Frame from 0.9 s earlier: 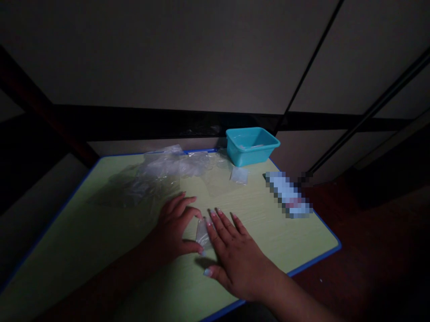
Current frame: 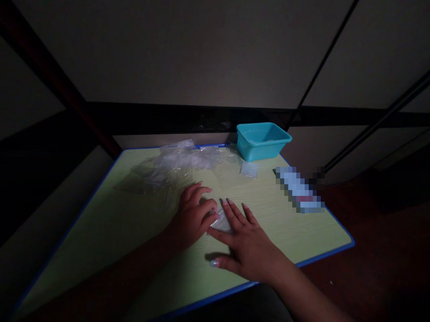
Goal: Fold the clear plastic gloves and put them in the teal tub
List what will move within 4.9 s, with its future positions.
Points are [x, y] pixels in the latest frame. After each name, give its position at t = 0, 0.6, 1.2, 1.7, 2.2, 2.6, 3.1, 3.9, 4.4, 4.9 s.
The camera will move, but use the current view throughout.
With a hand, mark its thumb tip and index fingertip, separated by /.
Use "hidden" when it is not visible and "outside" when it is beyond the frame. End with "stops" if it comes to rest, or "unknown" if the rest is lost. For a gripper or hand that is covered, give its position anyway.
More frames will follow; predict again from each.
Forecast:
left hand: [214, 212]/[214, 214] [237, 280]/[242, 222] [228, 252]/[228, 210] [228, 250]/[225, 217] [230, 252]/[226, 218] [233, 259]/[229, 220] [229, 268]/[234, 226] [224, 271]/[231, 235] [222, 273]/[228, 240] [224, 273]/[231, 239]
right hand: [212, 267]/[205, 228] [214, 261]/[212, 214] [216, 263]/[206, 228] [216, 268]/[207, 232] [228, 284]/[223, 233] [231, 288]/[226, 237] [241, 267]/[234, 231] [227, 243]/[226, 211] stops

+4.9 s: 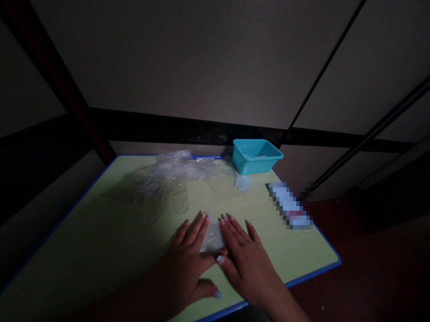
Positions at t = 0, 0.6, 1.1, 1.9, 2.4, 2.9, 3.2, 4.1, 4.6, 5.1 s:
left hand: [213, 294]/[222, 256] [215, 292]/[222, 252] [219, 292]/[224, 255] [203, 235]/[215, 219] [203, 248]/[212, 220] [203, 251]/[210, 216] [201, 248]/[208, 216] [202, 247]/[210, 216] [209, 240]/[218, 207] [207, 230]/[217, 223]
right hand: [220, 257]/[220, 224] [216, 273]/[210, 236] [214, 273]/[208, 240] [215, 270]/[218, 225] [215, 269]/[218, 226] [216, 269]/[218, 226] [215, 275]/[215, 229] [228, 297]/[219, 260] [226, 306]/[218, 266] [209, 305]/[211, 255]

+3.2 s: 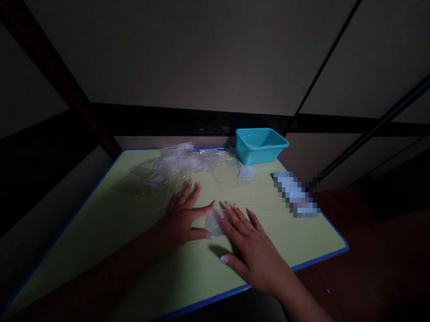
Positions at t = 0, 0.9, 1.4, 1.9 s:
left hand: [207, 236]/[213, 206] [208, 235]/[214, 206] [214, 228]/[222, 198] [212, 219]/[221, 213]
right hand: [221, 260]/[219, 218] [234, 280]/[225, 247] [232, 288]/[224, 252] [216, 287]/[216, 243]

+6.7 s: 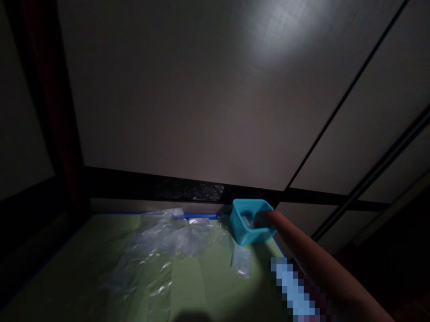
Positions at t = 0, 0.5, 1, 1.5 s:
folded clear plastic glove: [249, 220] [257, 223] [257, 223] hidden
right hand: [250, 220]/[251, 216] [270, 217]/[270, 213] [253, 321]/[248, 293] [239, 280]/[238, 261]

